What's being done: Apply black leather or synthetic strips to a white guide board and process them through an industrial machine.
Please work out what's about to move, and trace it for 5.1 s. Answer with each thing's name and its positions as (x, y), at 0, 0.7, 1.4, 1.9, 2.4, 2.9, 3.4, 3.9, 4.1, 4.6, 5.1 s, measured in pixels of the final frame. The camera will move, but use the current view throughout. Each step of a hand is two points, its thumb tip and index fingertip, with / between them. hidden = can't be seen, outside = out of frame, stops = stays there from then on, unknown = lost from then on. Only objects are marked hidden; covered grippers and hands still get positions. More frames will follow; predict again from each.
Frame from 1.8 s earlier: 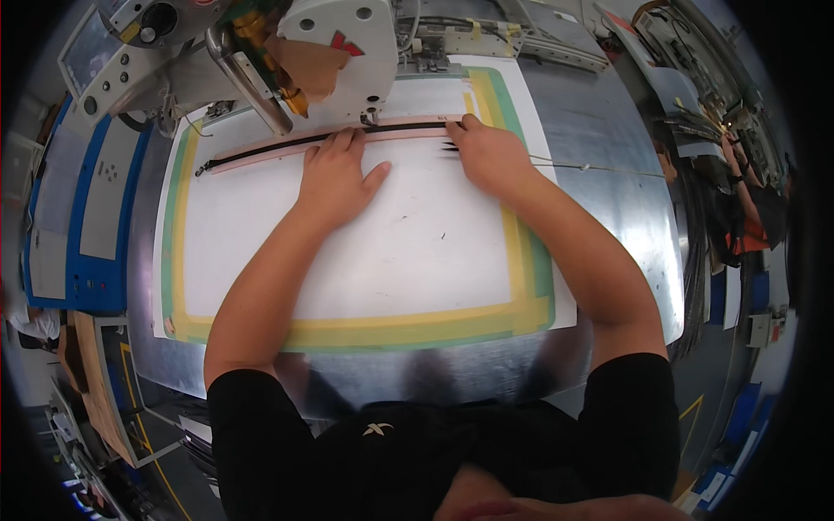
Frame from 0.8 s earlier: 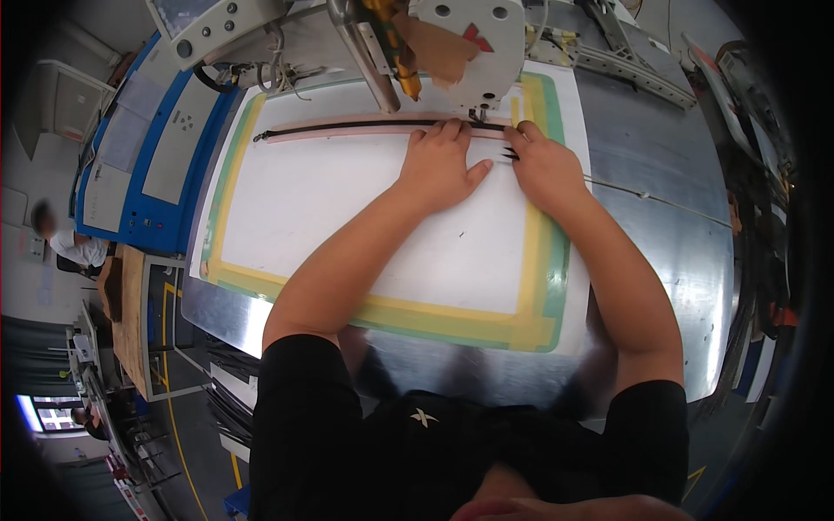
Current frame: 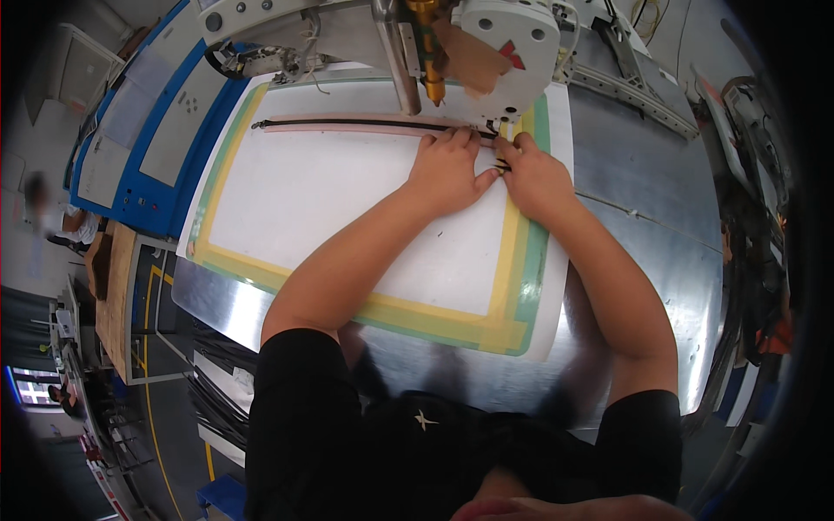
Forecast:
black strap with metal clasp: (378, 122) (426, 125) (425, 126) (425, 126) (417, 128) (471, 131) (541, 147) (582, 159) stops
black thread snips: (507, 167) (554, 177) (537, 152) (542, 148) (523, 151) (576, 166) (644, 193) (600, 173) (541, 158) (540, 164) (525, 169)
white guide board with taped edges: (375, 202) (425, 205) (432, 209) (429, 210) (434, 207) (480, 212) (524, 224) (560, 230) (557, 231) stops
left hand: (491, 174)/(474, 140) (440, 158)/(426, 134) (445, 157)/(431, 135) (446, 154)/(431, 132) (436, 154)/(424, 127) (373, 143)/(361, 120) (417, 153)/(409, 120) (490, 179)/(484, 135) (498, 181)/(490, 135) (470, 166)/(472, 132) (482, 173)/(477, 135)
right hand: (508, 172)/(501, 143) (560, 179)/(549, 155) (539, 165)/(544, 153) (542, 156)/(548, 150) (532, 164)/(532, 156) (588, 180)/(583, 171) (651, 200)/(644, 189) (612, 178)/(605, 173) (559, 167)/(551, 158) (553, 170)/(545, 157) (542, 174)/(532, 166)

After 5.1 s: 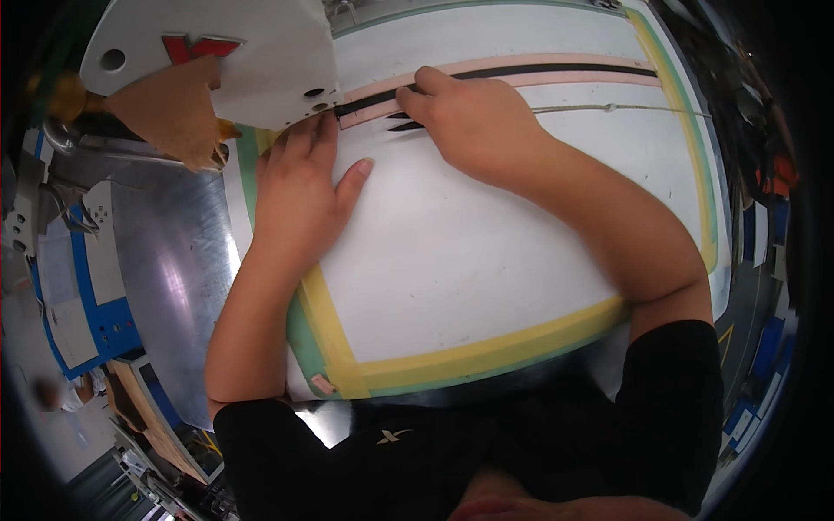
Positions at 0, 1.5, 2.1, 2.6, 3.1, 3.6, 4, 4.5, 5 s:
black strap with metal clasp: (495, 70) (492, 70) (491, 70) (484, 69) (446, 74) (405, 81) (389, 85) (338, 102) (317, 113)
black thread snips: (414, 121) (412, 121) (409, 120) (399, 117) (450, 100) (412, 107) (445, 99) (511, 85) (500, 88)
white guide board with taped edges: (485, 185) (485, 186) (487, 184) (487, 181) (466, 181) (441, 185) (423, 190) (397, 203) (381, 209)
left hand: (358, 162)/(327, 115) (357, 163)/(327, 114) (360, 160)/(325, 114) (362, 151)/(328, 109) (357, 149)/(315, 112) (358, 151)/(316, 111) (360, 152)/(317, 110) (353, 155)/(312, 112) (348, 155)/(308, 113)
right hand: (440, 118)/(424, 111) (439, 118)/(412, 97) (432, 117)/(411, 100) (427, 114)/(403, 97) (477, 100)/(453, 83) (438, 107)/(413, 89) (470, 99)/(438, 80) (536, 89)/(505, 67) (524, 91)/(494, 68)

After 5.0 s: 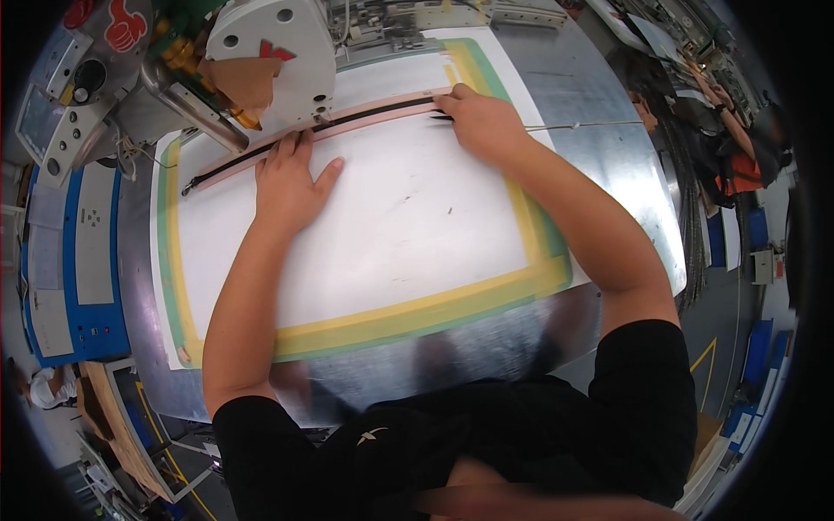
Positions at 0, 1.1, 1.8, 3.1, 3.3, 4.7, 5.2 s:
black strap with metal clasp: (313, 130) (263, 150) (240, 159) (236, 161) (236, 166) (224, 267) (226, 285)
black thread snips: (447, 116) (377, 136) (355, 149) (354, 146) (353, 148) (333, 150) (316, 149)
white guide board with taped edges: (354, 208) (316, 222) (293, 228) (278, 227) stops
right hand: (464, 116)/(443, 102) (396, 132)/(374, 116) (372, 152)/(353, 135) (366, 153)/(359, 135) (366, 156)/(361, 140) (340, 159)/(338, 142) (334, 153)/(319, 145)

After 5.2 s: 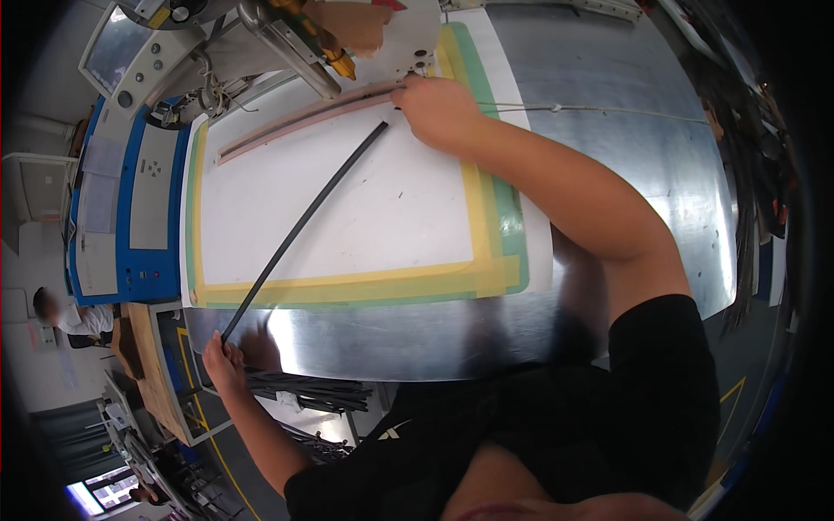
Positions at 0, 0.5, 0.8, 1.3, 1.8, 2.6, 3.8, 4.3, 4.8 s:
black strap with metal clasp: (292, 234) (303, 223) (316, 241) (183, 396) (279, 369) hidden hidden hidden hidden
black strap with metal clasp: hidden hidden hidden hidden hidden (300, 443) (156, 386) (447, 212) (509, 208)
black thread snips: (403, 107) (517, 121) (508, 128) (529, 111) (536, 108) (557, 86) (522, 128) (538, 295) (634, 183)
left hand: (211, 333)/(219, 351) (276, 265)/(258, 257) (298, 276)/(292, 268) (164, 389)/(164, 388) (229, 377)/(228, 379) (322, 444)/(325, 447) (178, 389)/(174, 382) (434, 335)/(437, 317) (409, 242)/(398, 243)
right hand: (420, 113)/(405, 104) (515, 129)/(511, 117) (508, 136)/(501, 123) (523, 115)/(518, 101) (530, 113)/(525, 97) (546, 97)/(542, 81) (518, 137)/(513, 120) (527, 287)/(484, 264) (621, 187)/(627, 175)

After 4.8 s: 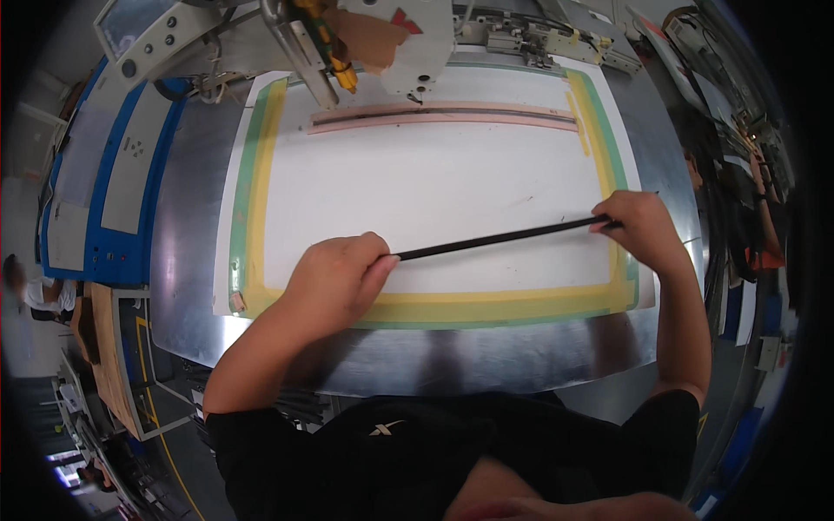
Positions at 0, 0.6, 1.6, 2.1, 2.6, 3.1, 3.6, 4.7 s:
black strap with metal clasp: (489, 240) (554, 195) (531, 129) (518, 128) stops
black thread snips: (610, 225) (580, 154) (461, 130) (459, 128) (459, 131) (454, 135) (451, 136) (456, 131)
left hand: (388, 262)/(378, 262) (427, 185)/(440, 174) (417, 152)/(395, 117) (395, 132)/(404, 122) (389, 131)/(408, 118) stops
right hand: (597, 229)/(603, 218) (597, 153)/(579, 132) (474, 126)/(448, 115) (466, 124)/(442, 119) stops

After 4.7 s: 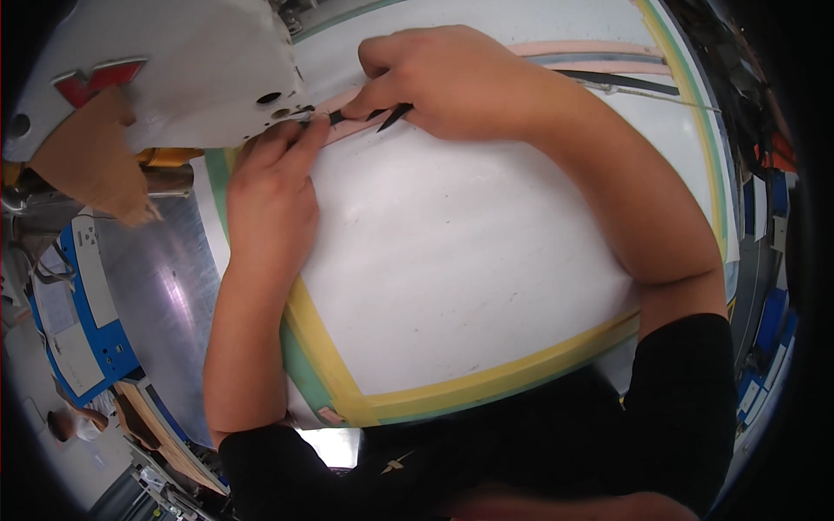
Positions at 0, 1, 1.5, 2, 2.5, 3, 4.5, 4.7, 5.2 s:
black strap with metal clasp: (495, 78) (496, 70) (500, 65) (515, 66) (503, 67) (489, 69) (497, 63) stops
black thread snips: (394, 116) (554, 28) (659, 38) (671, 74) (665, 80) (439, 125) (371, 148) stops
left hand: (290, 162)/(322, 118) (291, 171)/(318, 123) (284, 177)/(304, 127) (292, 172)/(310, 122) (303, 171)/(320, 117) (328, 163)/(318, 121) (342, 169)/(309, 121) stops
right hand: (404, 104)/(369, 109) (532, 63)/(552, 26) (643, 64)/(664, 51) (663, 71)/(659, 60) (672, 87)/(658, 65) (457, 128)/(420, 102) (403, 137)/(376, 121) (398, 136)/(371, 122) (395, 137)/(390, 126)

